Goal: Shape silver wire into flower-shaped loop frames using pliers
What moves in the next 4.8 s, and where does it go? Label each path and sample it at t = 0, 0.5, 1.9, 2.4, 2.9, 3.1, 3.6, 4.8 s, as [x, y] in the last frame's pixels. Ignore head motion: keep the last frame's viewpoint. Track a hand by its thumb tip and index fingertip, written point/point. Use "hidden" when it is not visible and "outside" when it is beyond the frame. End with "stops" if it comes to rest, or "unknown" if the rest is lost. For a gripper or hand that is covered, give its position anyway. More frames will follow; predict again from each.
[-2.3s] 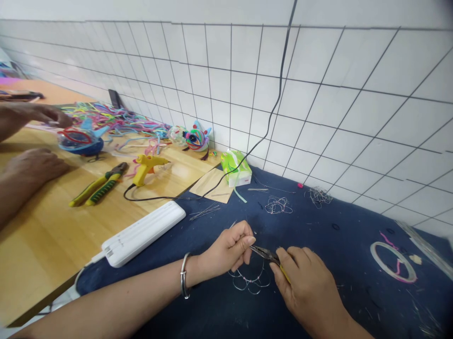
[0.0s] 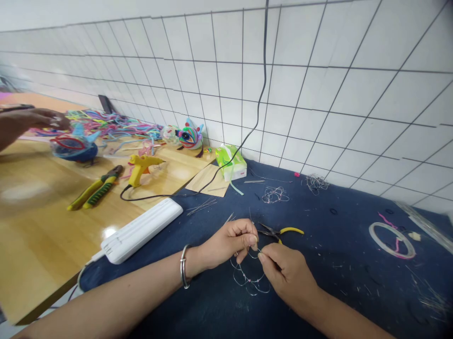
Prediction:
silver wire flower frame: [251, 270] [252, 273] [251, 271] [253, 275] [254, 268] [253, 268] [247, 283] [255, 272]
left hand: [257, 237]/[254, 242] [258, 240]/[254, 244] [257, 239]/[253, 245] [259, 242]/[254, 248] [257, 238]/[255, 243] [258, 239]/[255, 244] [264, 256]/[258, 257] [257, 261]/[262, 254]
right hand: [265, 256]/[270, 271] [267, 254]/[268, 268] [264, 256]/[268, 271] [265, 255]/[266, 269] [266, 253]/[270, 266] [265, 253]/[268, 265] [268, 243]/[265, 239] [281, 233]/[278, 240]

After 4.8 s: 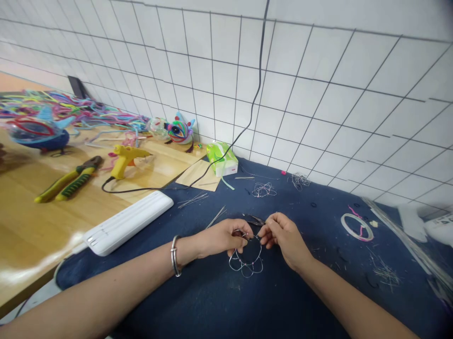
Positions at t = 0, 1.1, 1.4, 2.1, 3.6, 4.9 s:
silver wire flower frame: [247, 253] [243, 250] [239, 254] [241, 264] [247, 251] [243, 240]
left hand: [249, 244]/[253, 238] [248, 230]/[254, 225] [244, 235]/[253, 226] [247, 243]/[247, 239] [246, 234]/[250, 228] [242, 224]/[246, 220]
right hand: [270, 219]/[267, 226] [269, 220]/[266, 227] [265, 222]/[263, 227] [260, 227]/[259, 231] [261, 233]/[259, 241] [260, 243]/[253, 227]

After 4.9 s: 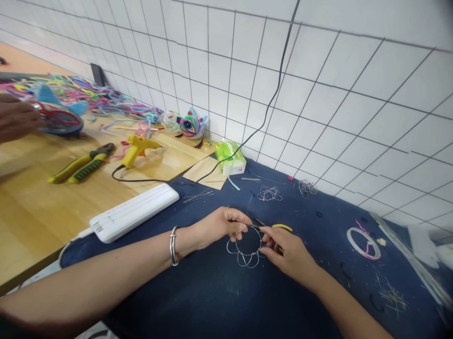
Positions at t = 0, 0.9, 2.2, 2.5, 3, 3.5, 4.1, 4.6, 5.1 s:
silver wire flower frame: [247, 245] [248, 254] [248, 262] [249, 272] [249, 273] [251, 268] [252, 267] [253, 260] [253, 258]
left hand: [248, 228]/[252, 224] [250, 237]/[253, 236] [250, 244]/[255, 240] [253, 253]/[258, 250] [253, 256]/[259, 247] [251, 255]/[258, 245] [249, 258]/[258, 246] [249, 257]/[255, 243] [251, 254]/[254, 244]
right hand: [264, 250]/[258, 232] [269, 260]/[260, 246] [272, 238]/[266, 226] [278, 234]/[266, 221] [274, 238]/[266, 231] stops

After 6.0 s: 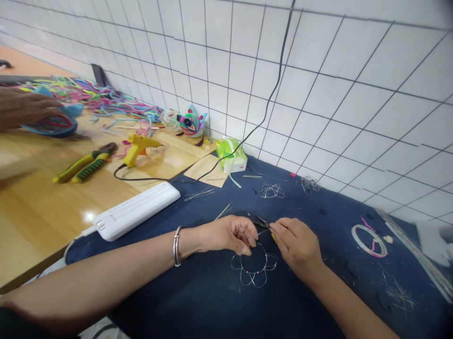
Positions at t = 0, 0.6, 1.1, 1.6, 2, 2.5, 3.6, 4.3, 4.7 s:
silver wire flower frame: [253, 260] [252, 266] [251, 265] [250, 233] [260, 245] [286, 262] [281, 259] [280, 261] [281, 247]
left hand: [249, 257]/[256, 241] [250, 257]/[260, 238] [255, 244]/[254, 242] [249, 217]/[246, 216] [260, 232]/[255, 231] [287, 246]/[283, 243] [282, 244]/[278, 243] [281, 241]/[276, 240] [278, 231]/[276, 231]
right hand: [278, 233]/[271, 226] [275, 233]/[269, 227] [277, 229]/[275, 216] [272, 233]/[270, 240] [281, 230]/[270, 234] [304, 243]/[295, 247] [298, 245]/[291, 239] [293, 234]/[284, 229] [299, 239]/[294, 245]

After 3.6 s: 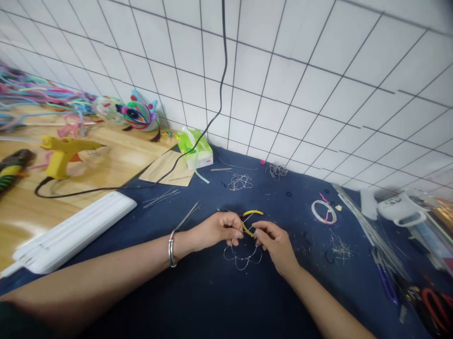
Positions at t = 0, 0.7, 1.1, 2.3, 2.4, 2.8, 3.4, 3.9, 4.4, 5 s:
silver wire flower frame: [243, 247] [242, 250] [243, 237] [243, 242] [243, 242] [243, 242] [240, 242] [239, 252] stops
left hand: [243, 234]/[241, 233] [242, 232]/[240, 231] [240, 223]/[238, 223] [240, 223]/[241, 228] [241, 223]/[241, 228] [241, 223]/[241, 228] [241, 227]/[241, 228] [240, 237]/[241, 237] [240, 238]/[242, 237] [241, 236]/[242, 233]
right hand: [259, 231]/[254, 226] [253, 224]/[247, 219] [259, 226]/[256, 232] [256, 227]/[254, 235] [256, 227]/[254, 235] [256, 227]/[253, 234] [262, 223]/[257, 221] [262, 226]/[250, 217] [255, 227]/[248, 227] [248, 236]/[249, 233]

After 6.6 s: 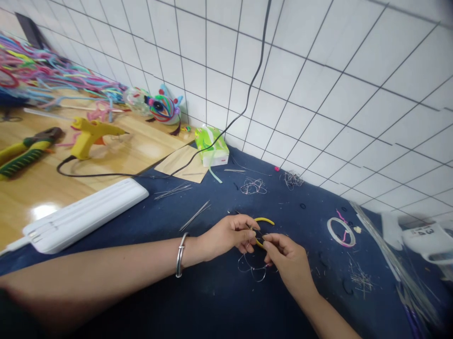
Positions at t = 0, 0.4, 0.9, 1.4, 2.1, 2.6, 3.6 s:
silver wire flower frame: [256, 257] [258, 262] [256, 265] [255, 263] [252, 262] [252, 262] [245, 261]
left hand: [257, 234]/[260, 230] [255, 237]/[254, 241] [253, 233]/[250, 239] [255, 234]/[253, 238] [252, 238]/[253, 244] [254, 241]/[254, 248] [249, 241]/[247, 245]
right hand: [266, 242]/[263, 239] [265, 245]/[262, 245] [263, 247]/[260, 251] [263, 245]/[261, 249] [262, 252]/[256, 238] [264, 252]/[256, 242] [258, 245]/[260, 219]

